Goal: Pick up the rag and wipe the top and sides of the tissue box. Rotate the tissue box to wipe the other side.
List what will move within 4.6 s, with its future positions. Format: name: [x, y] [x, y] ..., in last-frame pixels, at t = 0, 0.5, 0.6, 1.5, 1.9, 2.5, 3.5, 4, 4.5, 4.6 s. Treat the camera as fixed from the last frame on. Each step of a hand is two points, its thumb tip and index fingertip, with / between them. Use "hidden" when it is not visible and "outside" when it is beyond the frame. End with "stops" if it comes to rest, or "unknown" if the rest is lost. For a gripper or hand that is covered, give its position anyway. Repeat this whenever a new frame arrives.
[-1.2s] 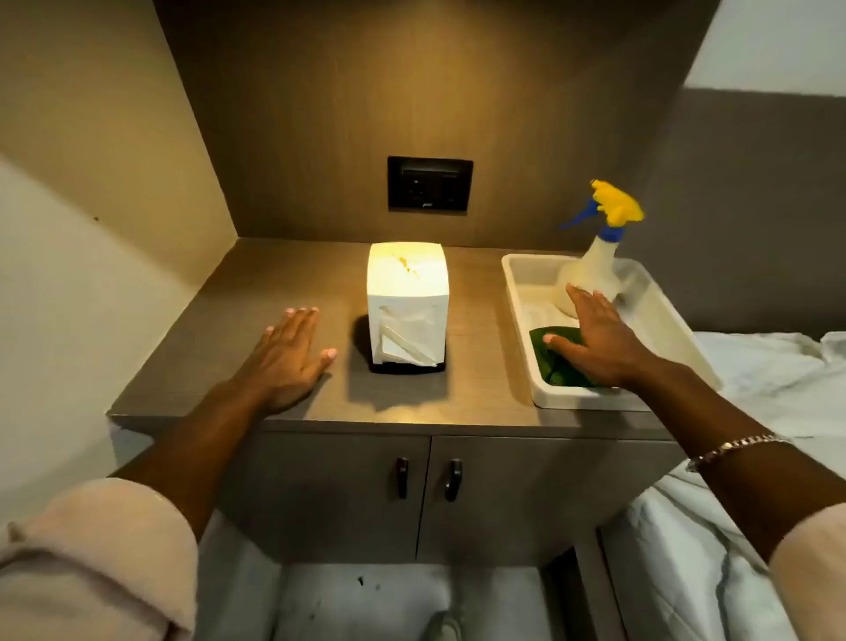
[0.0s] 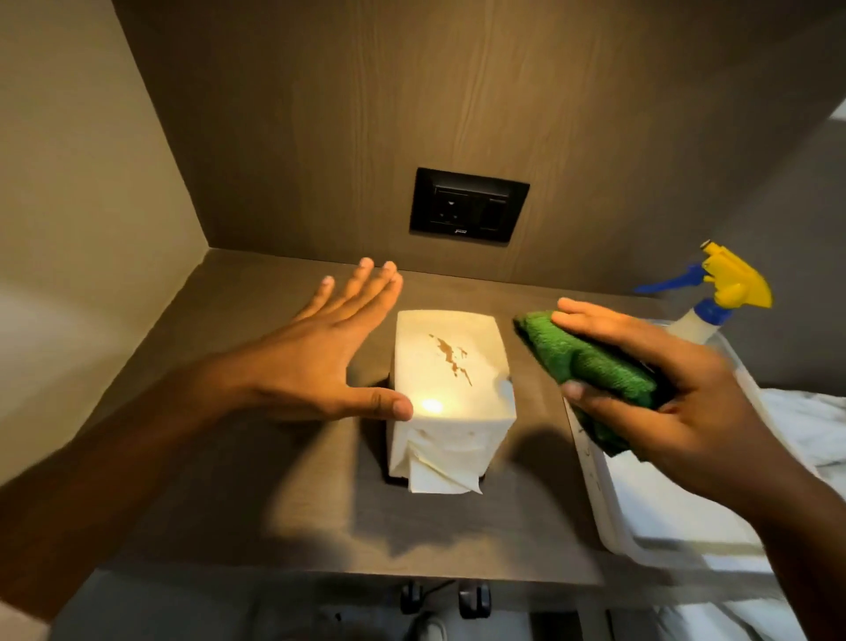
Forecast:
green rag: [591, 371] [460, 355] [476, 357] [519, 351] [594, 473] [490, 493] [484, 419] [428, 539] [493, 442] [518, 424]
white tissue box: [449, 394] [438, 398] [443, 397] [451, 392] [445, 403] [427, 403] [423, 400] [414, 373] [417, 371] [416, 380]
left hand: [408, 406]/[404, 268] [421, 421]/[422, 291] [421, 421]/[421, 290] [421, 424]/[416, 297] [443, 438]/[484, 316] [474, 362]/[507, 318] [468, 356]/[501, 313] [458, 301]/[469, 289] [403, 275]/[399, 296] [384, 287]/[374, 312]
right hand: [563, 392]/[557, 317] [474, 399]/[434, 328] [486, 409]/[450, 332] [509, 360]/[492, 316] [614, 464]/[644, 420] [475, 483]/[528, 447] [478, 413]/[504, 387] [428, 505]/[432, 447] [517, 407]/[522, 358] [539, 384]/[530, 342]

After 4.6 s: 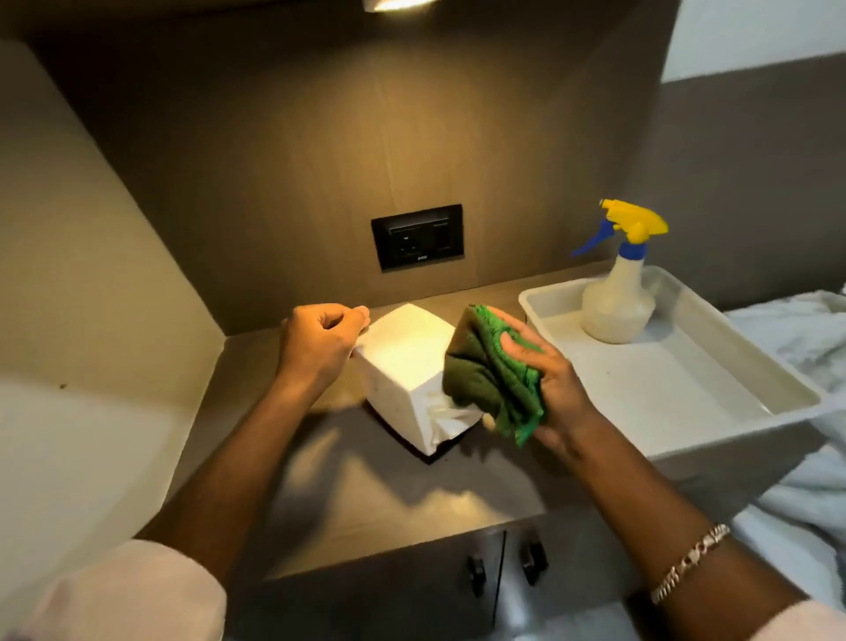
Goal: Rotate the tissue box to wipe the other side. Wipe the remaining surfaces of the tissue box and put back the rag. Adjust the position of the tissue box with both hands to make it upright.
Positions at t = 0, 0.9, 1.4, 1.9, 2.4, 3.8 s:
green rag: [492, 373] [527, 443] [478, 403] [465, 427] [374, 522] [696, 381]
white tissue box: [414, 374] [438, 423] [443, 394] [432, 411] [440, 421] [437, 405]
left hand: [364, 307]/[365, 330] [449, 368]/[451, 334] [463, 344]/[474, 301] [452, 373]/[475, 326] [453, 371]/[472, 322] [536, 446]/[463, 419]
right hand: [498, 338]/[481, 310] [523, 432]/[531, 390] [470, 396]/[507, 361] [459, 421]/[498, 390] [389, 477]/[409, 428] [457, 292]/[428, 339]

